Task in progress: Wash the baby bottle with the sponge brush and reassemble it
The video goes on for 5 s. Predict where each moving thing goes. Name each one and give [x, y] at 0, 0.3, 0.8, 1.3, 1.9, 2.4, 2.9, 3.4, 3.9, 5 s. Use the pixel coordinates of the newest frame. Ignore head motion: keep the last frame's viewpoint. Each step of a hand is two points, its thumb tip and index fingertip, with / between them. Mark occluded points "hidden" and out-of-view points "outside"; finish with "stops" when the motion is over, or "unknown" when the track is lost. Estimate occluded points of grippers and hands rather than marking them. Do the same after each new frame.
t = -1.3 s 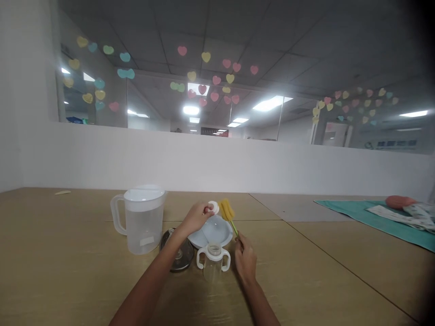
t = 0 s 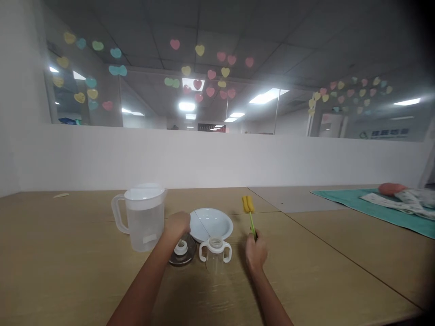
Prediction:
yellow sponge brush with green handle: [251, 217] [244, 216] [248, 215] [229, 218] [223, 214] [232, 229] [229, 231] [229, 226] stops
clear baby bottle with white handles: [215, 254] [215, 255] [218, 260] [199, 206] [190, 205] [230, 260] [222, 255] stops
thin wire straw brush: [203, 225] [203, 225] [203, 225] [203, 225] [203, 225] [203, 225] [208, 221] [211, 219] [231, 223] [226, 220]
left hand: [192, 229]/[190, 225] [222, 252]/[218, 235] [226, 259]/[223, 243] [207, 211]/[210, 194] [196, 207]/[204, 199] [247, 258]/[238, 240] [217, 218]/[211, 221] [211, 220]/[216, 221] [227, 223]/[228, 223] [216, 216]/[216, 217]
right hand: [252, 233]/[252, 228] [250, 230]/[247, 229] [250, 229]/[247, 229] [238, 232]/[234, 229] [240, 230]/[239, 229] [246, 241]/[245, 244] [241, 240]/[241, 243] [244, 226]/[241, 226] [245, 223]/[244, 222] [243, 225]/[244, 224]

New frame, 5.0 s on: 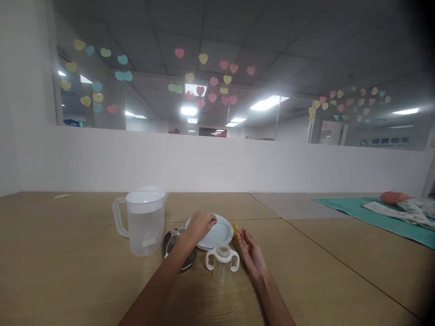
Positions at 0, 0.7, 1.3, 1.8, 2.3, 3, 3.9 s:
clear weighted straw with disc top: [166, 245] [166, 245] [166, 245] [170, 248] [201, 208] [210, 217] [212, 221]
thin wire straw brush: [228, 226] [224, 224] [217, 222] [221, 223] hidden hidden hidden
left hand: [217, 221]/[216, 223] [216, 219]/[214, 222] [182, 226]/[178, 226] [179, 227]/[175, 226] [203, 207]/[205, 213] [206, 216]/[209, 218] [207, 220]/[213, 221]
right hand: [244, 231]/[245, 230] [240, 232]/[240, 230] [237, 232]/[236, 229] [241, 231]/[240, 228] [251, 230]/[251, 228] [250, 229]/[249, 232] [252, 231]/[251, 235]

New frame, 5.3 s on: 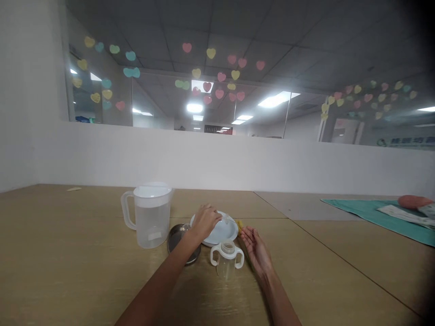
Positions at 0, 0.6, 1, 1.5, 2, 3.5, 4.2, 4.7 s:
clear weighted straw with disc top: [223, 220] [224, 222] [226, 221] [224, 222] [227, 223] [227, 224] [233, 227] [226, 223]
left hand: [223, 219]/[220, 221] [224, 222]/[221, 224] [225, 221]/[222, 224] [222, 219]/[220, 222] [226, 223]/[223, 225] [227, 219]/[228, 220] [229, 224]/[228, 228] [223, 223]/[225, 225]
right hand: [252, 226]/[248, 228] [247, 230]/[245, 229] [248, 229]/[248, 229] [246, 230]/[244, 230] [243, 232]/[240, 230] [249, 229]/[247, 227] [242, 231]/[241, 229] [253, 227]/[253, 229]

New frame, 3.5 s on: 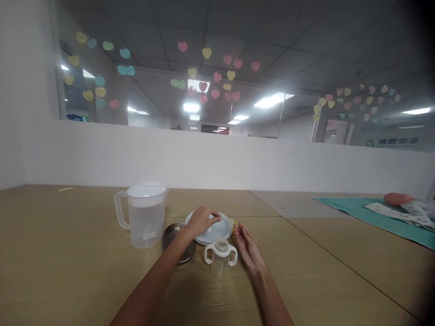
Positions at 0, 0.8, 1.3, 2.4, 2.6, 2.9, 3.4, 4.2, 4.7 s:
clear weighted straw with disc top: [221, 222] [226, 224] [220, 221] [229, 222] [230, 222] [225, 217] [210, 205] [208, 222] [223, 216]
left hand: [221, 217]/[222, 218] [223, 222]/[222, 225] [218, 221]/[219, 223] [218, 225]/[230, 226] [219, 223]/[230, 224] [217, 218]/[226, 218] [204, 204]/[209, 203] [208, 217]/[212, 217] [221, 219]/[225, 219]
right hand: [242, 227]/[241, 224] [235, 229]/[235, 227] [247, 225]/[247, 226] [248, 224]/[246, 228] [252, 225]/[252, 231] [254, 226]/[255, 232] [255, 227]/[254, 231] [237, 229]/[232, 232] [239, 230]/[230, 233]

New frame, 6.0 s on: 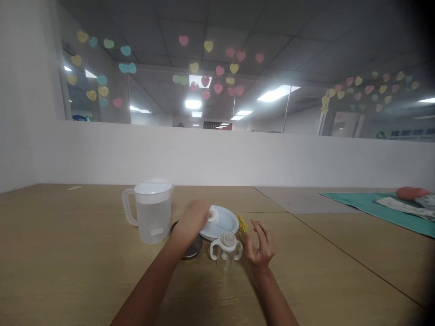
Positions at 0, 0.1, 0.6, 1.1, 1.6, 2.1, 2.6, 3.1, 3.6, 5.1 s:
white collar ring with nipple: [213, 216] [237, 230] [250, 237] [249, 230] [252, 236] [251, 235] [253, 236] [244, 239] [236, 239] [228, 237]
left hand: [210, 215]/[207, 215] [231, 226]/[227, 225] [263, 249]/[275, 248] [249, 245]/[260, 237] [254, 242]/[242, 239] [250, 254]/[251, 255] [230, 238]/[231, 236] [229, 236]/[230, 236] [223, 238]/[227, 242] [224, 237]/[230, 231]
right hand: [248, 232]/[251, 221] [240, 237]/[248, 223] [251, 238]/[250, 235] [249, 236]/[252, 228] [248, 237]/[255, 229] [254, 236]/[251, 229] [246, 231]/[251, 229] [237, 236]/[241, 231] [230, 236]/[235, 227] [223, 241]/[230, 222]

